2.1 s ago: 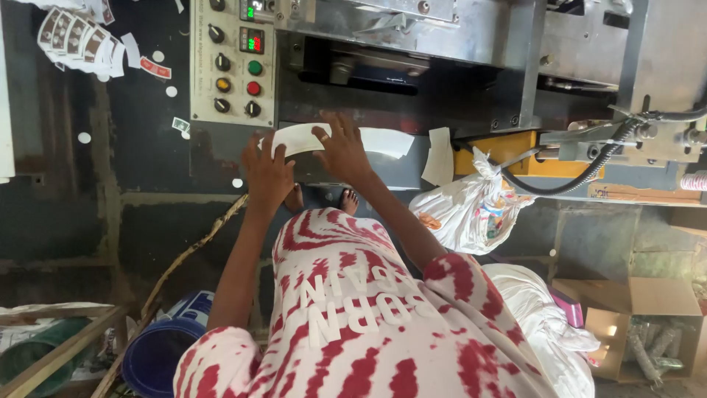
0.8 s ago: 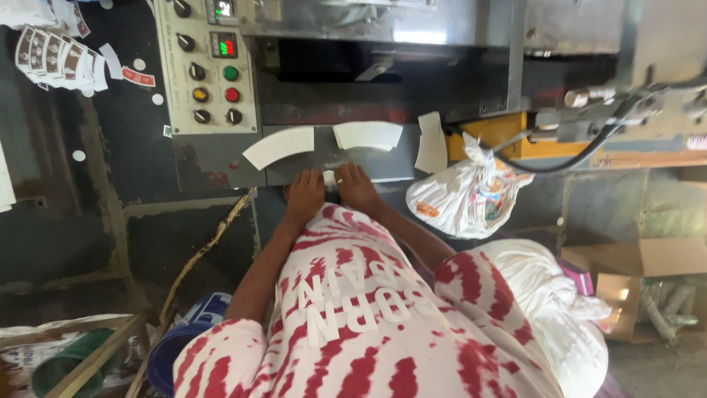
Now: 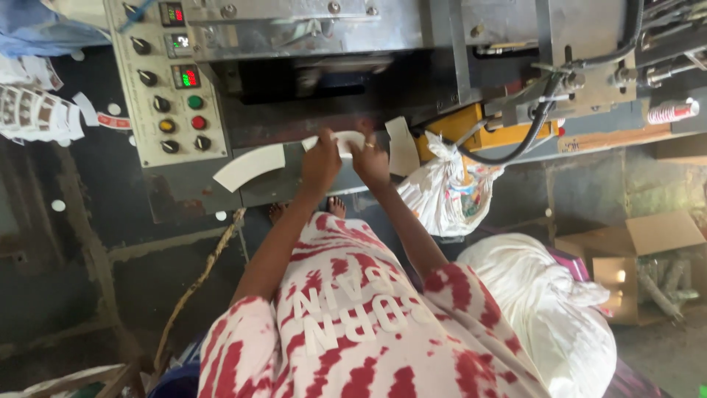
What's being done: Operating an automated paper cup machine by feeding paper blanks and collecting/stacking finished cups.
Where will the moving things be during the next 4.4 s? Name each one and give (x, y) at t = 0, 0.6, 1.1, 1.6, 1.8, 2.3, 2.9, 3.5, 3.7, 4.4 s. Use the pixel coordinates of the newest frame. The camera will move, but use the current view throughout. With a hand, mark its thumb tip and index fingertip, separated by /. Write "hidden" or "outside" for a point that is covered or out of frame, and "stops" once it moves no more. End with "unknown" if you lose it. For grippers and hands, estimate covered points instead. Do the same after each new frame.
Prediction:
thin bunch of white paper blanks: hidden (248, 159) (300, 191) (310, 196) (328, 179) (340, 172) (332, 139) hidden hidden hidden
thin bunch of white paper blanks: hidden hidden hidden hidden hidden hidden hidden (242, 162) (244, 161) (306, 192)
left hand: (338, 143)/(329, 135) (247, 175)/(241, 155) (296, 205)/(292, 185) (297, 207)/(299, 194) (310, 189)/(312, 163) (310, 189)/(315, 170) (319, 140)/(307, 121) (242, 181)/(238, 162) (242, 179)/(236, 160) (298, 202)/(295, 187)
right hand: (348, 143)/(362, 124) (269, 163)/(251, 154) (316, 201)/(309, 180) (322, 205)/(317, 196) (346, 190)/(340, 178) (342, 186)/(349, 159) (338, 135)/(358, 116) (260, 169)/(248, 159) (264, 164)/(249, 157) (318, 200)/(314, 182)

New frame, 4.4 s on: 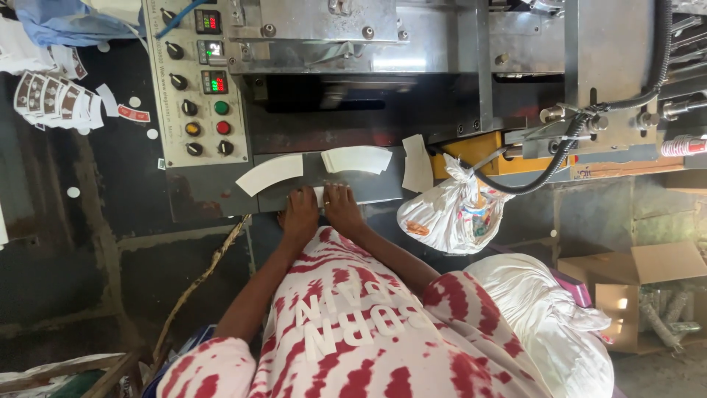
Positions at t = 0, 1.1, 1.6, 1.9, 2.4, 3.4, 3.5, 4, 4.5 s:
stack of white paper cup blanks: (357, 159) (353, 152) (364, 200) (354, 174) (353, 174) (324, 222) (340, 208) (364, 160) (362, 175)
left hand: (311, 206)/(309, 191) (340, 146)/(318, 128) (355, 197)/(344, 177) (340, 194)/(335, 158) (331, 186)/(328, 157) (320, 136)/(360, 158) (319, 146)/(359, 167) (388, 203)/(372, 170) (349, 191)/(357, 155)
right hand: (331, 204)/(328, 187) (356, 150)/(370, 137) (371, 205)/(374, 196) (365, 189)/(370, 158) (366, 186)/(380, 158) (355, 244)/(354, 204) (357, 231)/(357, 196) (355, 193)/(361, 183) (364, 191)/(373, 166)

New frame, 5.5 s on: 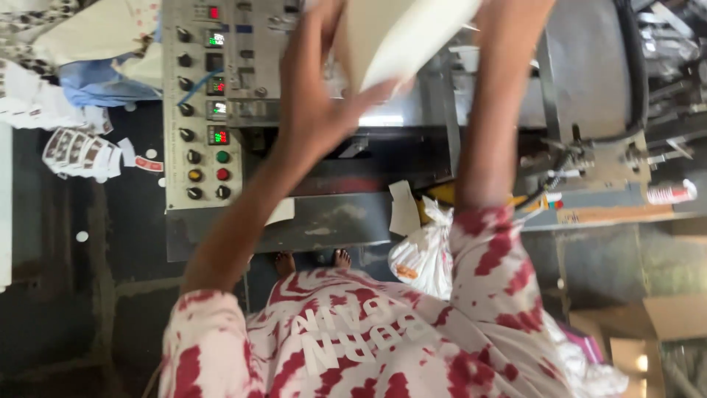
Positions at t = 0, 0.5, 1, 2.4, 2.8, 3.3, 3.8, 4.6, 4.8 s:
stack of white paper cup blanks: (395, 33) (352, 5) outside outside stops
stack of white paper cup blanks: hidden hidden hidden (281, 227) (302, 237) (305, 239) (337, 207) (314, 209) (314, 209)
thin bunch of white paper blanks: hidden hidden hidden hidden hidden hidden hidden (256, 205) (276, 231)

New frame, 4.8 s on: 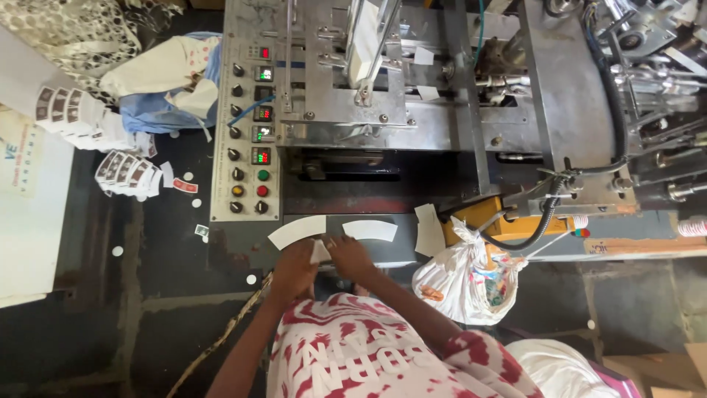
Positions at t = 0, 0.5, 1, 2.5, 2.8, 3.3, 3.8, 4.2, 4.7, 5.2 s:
thin bunch of white paper blanks: (320, 251) (331, 259) (365, 230) hidden hidden hidden hidden hidden hidden hidden
thin bunch of white paper blanks: hidden hidden hidden (325, 253) (334, 254) (367, 232) (366, 222) hidden hidden hidden
thin bunch of white paper blanks: hidden hidden hidden hidden hidden hidden hidden (301, 220) (323, 249) (331, 260)
left hand: (315, 260)/(311, 241) (322, 268)/(321, 250) (341, 246)/(341, 230) (319, 266)/(315, 246) (323, 267)/(324, 249) (350, 243)/(350, 226) (349, 232)/(349, 211) (295, 237)/(292, 224) (313, 260)/(313, 238) (321, 271)/(324, 257)
right hand: (337, 256)/(325, 235) (337, 269)/(338, 252) (363, 235)/(376, 227) (340, 263)/(332, 244) (347, 262)/(344, 243) (371, 230)/(377, 222) (373, 222)/(386, 208) (316, 227)/(307, 220) (336, 260)/(331, 240) (342, 268)/(337, 254)

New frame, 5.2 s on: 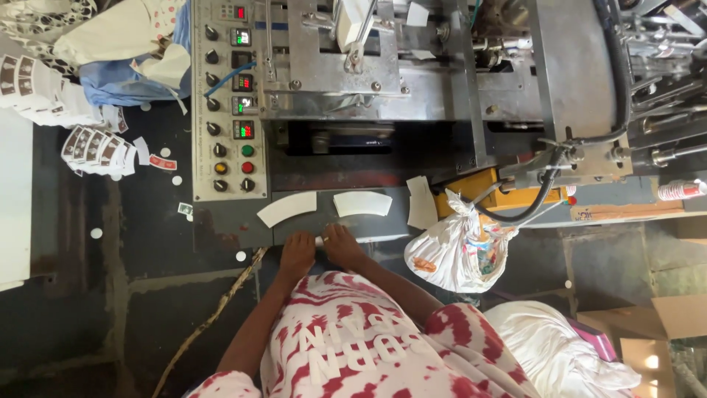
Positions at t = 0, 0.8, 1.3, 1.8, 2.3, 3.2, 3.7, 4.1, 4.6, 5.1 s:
thin bunch of white paper blanks: (319, 241) (350, 205) hidden hidden hidden hidden hidden hidden hidden hidden
thin bunch of white paper blanks: hidden hidden (281, 208) (303, 234) (315, 230) hidden hidden hidden hidden hidden
thin bunch of white paper blanks: hidden hidden hidden hidden hidden hidden (297, 210) (312, 236) (315, 239) (351, 202)
left hand: (310, 253)/(312, 238) (333, 208)/(323, 188) (280, 223)/(277, 211) (298, 246)/(295, 226) (304, 249)/(304, 233) (292, 216)/(280, 201) (295, 227)/(288, 207) (307, 247)/(305, 228) (305, 248)/(307, 236) (347, 205)/(342, 193)
right hand: (331, 248)/(326, 234) (355, 199)/(364, 188) (297, 214)/(286, 206) (316, 244)/(309, 222) (324, 237)/(320, 223) (315, 207)/(312, 198) (312, 217)/(298, 205) (327, 247)/(318, 224) (328, 245)/(322, 232) (363, 196)/(374, 191)

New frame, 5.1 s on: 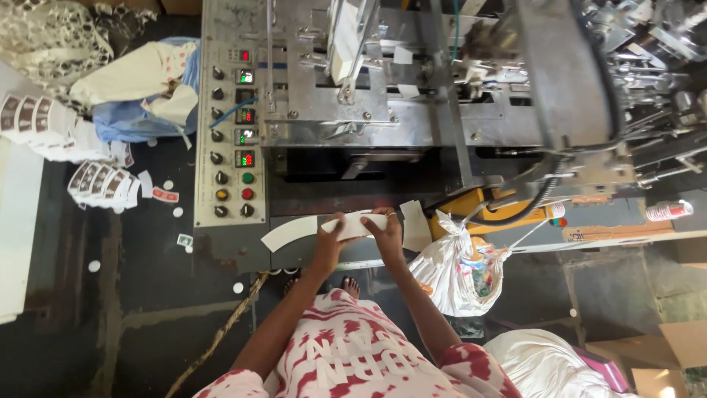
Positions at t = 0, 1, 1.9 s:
stack of white paper cup blanks: (289, 231) (295, 267) (340, 250)
left hand: (350, 228)/(345, 217) (288, 275)/(286, 255) (322, 262)/(322, 246)
right hand: (365, 219)/(375, 214) (311, 274)/(302, 256) (343, 252)/(348, 238)

